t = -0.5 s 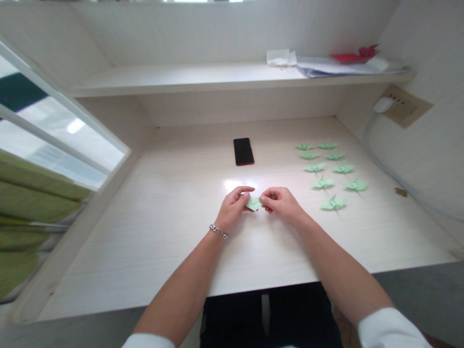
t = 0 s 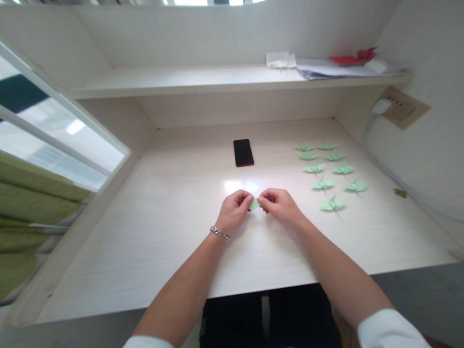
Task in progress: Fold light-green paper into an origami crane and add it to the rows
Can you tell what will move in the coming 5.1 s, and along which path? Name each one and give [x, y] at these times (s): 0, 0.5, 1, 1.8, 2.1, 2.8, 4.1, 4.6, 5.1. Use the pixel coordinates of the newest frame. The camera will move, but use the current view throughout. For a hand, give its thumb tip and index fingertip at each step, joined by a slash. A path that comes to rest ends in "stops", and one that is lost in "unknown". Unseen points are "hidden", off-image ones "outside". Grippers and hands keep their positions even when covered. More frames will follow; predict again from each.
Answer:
light-green folded origami paper: [254, 204] [255, 206] [253, 200] [267, 202] [261, 206] [255, 195] [254, 192] [254, 197] [257, 198]
left hand: [253, 198]/[254, 203] [252, 200]/[253, 204] [249, 196]/[250, 199] [246, 207]/[248, 210] [260, 206]/[260, 205] [253, 197]/[253, 194] [255, 196]/[253, 200] [254, 194]/[252, 194] [254, 196]/[255, 196]
right hand: [260, 201]/[259, 204] [265, 205]/[262, 209] [262, 198]/[261, 200] [274, 199]/[274, 202] [268, 203]/[268, 206] [252, 207]/[258, 185] [257, 198]/[253, 194] [258, 196]/[257, 199] [260, 195]/[257, 195]

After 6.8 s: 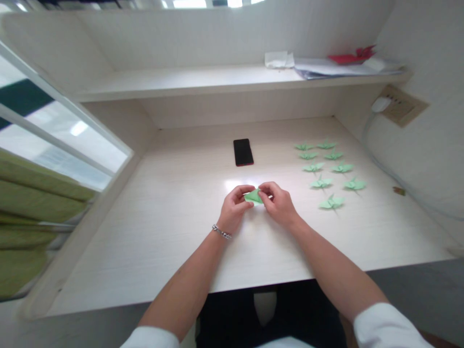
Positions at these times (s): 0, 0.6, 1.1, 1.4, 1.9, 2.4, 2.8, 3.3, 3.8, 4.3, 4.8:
left hand: [255, 205]/[252, 189] [251, 197]/[250, 188] [259, 201]/[251, 186] [255, 200]/[249, 185] [252, 196]/[247, 182] [252, 200]/[252, 187] [252, 201]/[252, 186] [252, 199]/[250, 184] [251, 196]/[251, 187] [253, 195]/[251, 188] [255, 198]/[255, 191]
right hand: [262, 195]/[259, 190] [262, 197]/[254, 192] [259, 198]/[254, 193] [260, 196]/[257, 193] [252, 200]/[257, 197] [259, 200]/[256, 191] [260, 199]/[253, 195] [260, 199]/[253, 191] [254, 199]/[252, 193] [256, 196]/[254, 193] [257, 202]/[255, 196]

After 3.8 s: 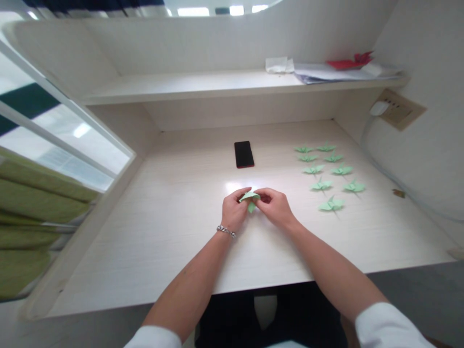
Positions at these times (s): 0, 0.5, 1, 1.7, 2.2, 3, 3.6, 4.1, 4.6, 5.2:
left hand: [252, 198]/[252, 189] [254, 197]/[252, 190] [256, 200]/[256, 193] [256, 198]/[260, 196] [256, 197]/[257, 191] [258, 200]/[256, 190] [261, 205]/[256, 189] [258, 205]/[257, 191] [258, 201]/[259, 197] [259, 202]/[259, 203]

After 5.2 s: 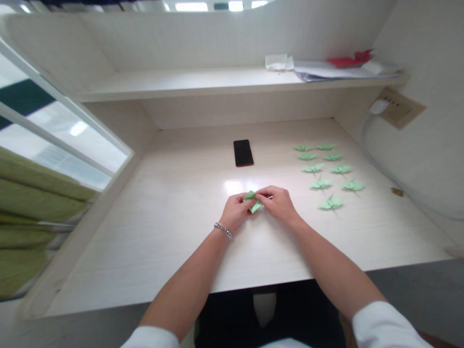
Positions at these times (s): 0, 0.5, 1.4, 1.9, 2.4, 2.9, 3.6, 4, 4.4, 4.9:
left hand: [258, 201]/[258, 202] [258, 204]/[256, 210] [259, 207]/[257, 213] [256, 200]/[257, 197] [259, 200]/[259, 192] [251, 196]/[254, 192] [253, 199]/[256, 193] stops

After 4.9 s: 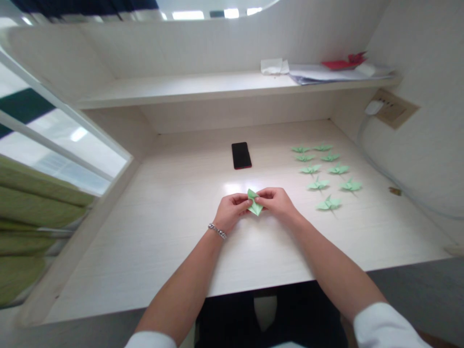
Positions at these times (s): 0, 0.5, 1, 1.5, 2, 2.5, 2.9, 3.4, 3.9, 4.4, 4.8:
light-green folded origami paper: [254, 203] [253, 203] [254, 204] [255, 202] [255, 204] [254, 212] [253, 216] [255, 204] [255, 206] [254, 198] [257, 200]
left hand: [254, 204]/[254, 198] [253, 201]/[254, 197] [254, 201]/[252, 193] [254, 200]/[253, 194] [253, 199]/[253, 197] [254, 200]/[253, 199] [244, 193]/[244, 195] [253, 201]/[250, 198] [252, 201]/[252, 198] [259, 206]/[253, 194] [261, 209]/[256, 197]
right hand: [254, 200]/[253, 198] [254, 200]/[253, 199] [253, 199]/[255, 199] [254, 199]/[255, 198] [253, 200]/[253, 201] [251, 206]/[252, 209] [249, 212]/[253, 216] [255, 201]/[254, 198] [256, 201]/[255, 197] [256, 197]/[263, 195] [257, 197]/[262, 190]

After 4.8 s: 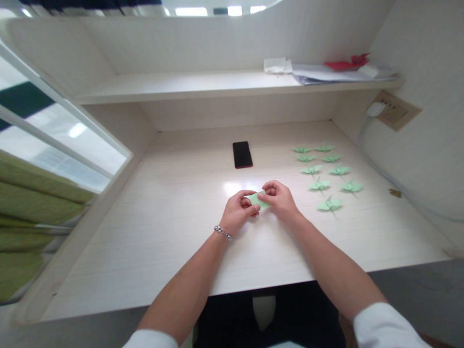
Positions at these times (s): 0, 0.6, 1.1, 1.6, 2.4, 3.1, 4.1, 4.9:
left hand: [262, 208]/[257, 196] [252, 198]/[245, 189] [255, 201]/[253, 195] [251, 197]/[248, 193] [251, 199]/[252, 194] [253, 201]/[252, 196] [255, 199]/[254, 199] [253, 198]/[253, 193]
right hand: [258, 196]/[263, 190] [258, 198]/[258, 194] [260, 194]/[263, 191] [255, 198]/[256, 193] [260, 197]/[258, 197] [260, 198]/[257, 199] [254, 197]/[251, 196] [257, 200]/[256, 196]

